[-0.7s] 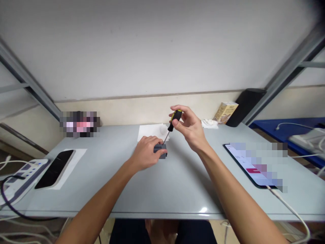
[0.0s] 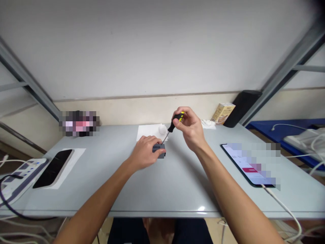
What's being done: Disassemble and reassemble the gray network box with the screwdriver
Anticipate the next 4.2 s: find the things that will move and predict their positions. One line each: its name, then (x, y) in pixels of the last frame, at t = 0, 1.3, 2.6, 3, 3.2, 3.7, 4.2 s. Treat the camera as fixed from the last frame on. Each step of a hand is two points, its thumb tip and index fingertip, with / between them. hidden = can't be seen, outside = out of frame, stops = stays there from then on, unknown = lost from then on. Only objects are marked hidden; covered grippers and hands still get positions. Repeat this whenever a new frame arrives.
black and yellow screwdriver: (172, 126) (172, 123) (176, 122) (179, 123) (178, 123) (177, 129) (175, 150)
left hand: (164, 150)/(161, 148) (164, 150)/(161, 148) (155, 139)/(156, 142) (140, 136)/(141, 138) (142, 138)/(144, 139) (146, 149)/(150, 139) (153, 145)/(156, 143)
right hand: (174, 119)/(176, 114) (174, 119)/(175, 107) (177, 116)/(185, 108) (179, 117)/(187, 112) (177, 118)/(185, 114) (174, 123)/(178, 117) (164, 135)/(168, 139)

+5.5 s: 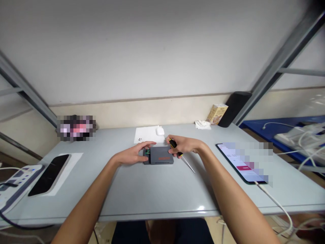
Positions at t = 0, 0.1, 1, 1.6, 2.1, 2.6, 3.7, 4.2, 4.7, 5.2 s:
black and yellow screwdriver: (179, 153) (184, 153) (164, 137) (164, 137) (163, 138) (164, 137) stops
gray metal box cover: (162, 155) (167, 155) (173, 155) stops
left hand: (147, 159)/(156, 145) (146, 159)/(155, 144) (157, 160)/(160, 150) (160, 163)/(162, 152) (161, 162)/(161, 152) (160, 163)/(161, 151) (159, 164)/(158, 157) stops
right hand: (168, 155)/(170, 145) (173, 154)/(174, 144) (159, 132)/(164, 131) (159, 132)/(164, 132) (164, 128)/(161, 126) (167, 125)/(166, 128) (170, 122)/(167, 127) (173, 119)/(168, 125) (172, 119)/(167, 126) (171, 120)/(167, 125)

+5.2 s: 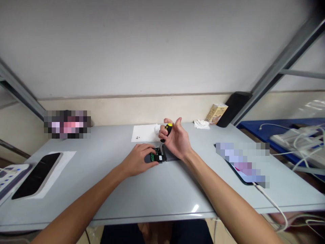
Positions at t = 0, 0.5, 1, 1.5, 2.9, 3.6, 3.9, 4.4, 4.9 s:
right hand: (171, 119)/(166, 124) (170, 122)/(166, 123) (166, 126)/(166, 127) (165, 126)/(166, 127) (168, 120)/(164, 127) (169, 121)/(168, 126) (167, 122)/(160, 134) (171, 120)/(165, 134) (170, 121)/(165, 134)

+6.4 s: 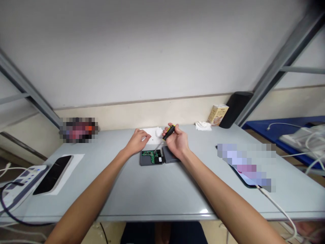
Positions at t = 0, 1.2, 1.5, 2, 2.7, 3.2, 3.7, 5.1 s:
black and yellow screwdriver: (166, 136) (153, 140) (146, 137) (149, 139) (149, 138) stops
left hand: (150, 137)/(152, 140) (145, 149)/(144, 155) stops
right hand: (175, 122)/(171, 124) (157, 132)/(158, 134) (145, 129)/(146, 129) (147, 133)/(148, 133) (147, 134)/(148, 134) (150, 131)/(148, 127) (153, 127)/(151, 128) (151, 130)/(150, 127)

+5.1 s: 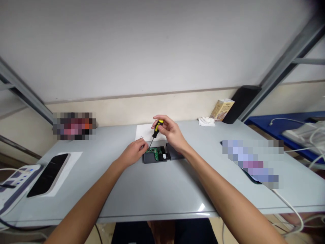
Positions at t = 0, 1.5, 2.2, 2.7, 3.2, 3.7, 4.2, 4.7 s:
right hand: (156, 126)/(154, 122) (159, 124)/(155, 122) (157, 128)/(154, 122) (157, 124)/(157, 125) (155, 126)/(156, 124) (155, 129)/(151, 124) (154, 131)/(148, 126) (154, 128)/(151, 127)

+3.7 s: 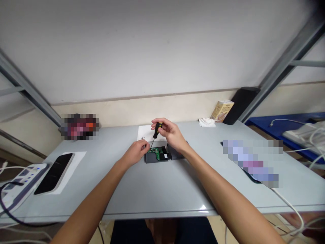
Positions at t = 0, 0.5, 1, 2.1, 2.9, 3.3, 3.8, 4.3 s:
right hand: (157, 129)/(153, 124) (156, 131)/(150, 126) (156, 128)/(152, 127) (163, 120)/(162, 124) (166, 116)/(159, 124) (163, 117)/(158, 123) (161, 119)/(158, 123) (162, 119)/(160, 123)

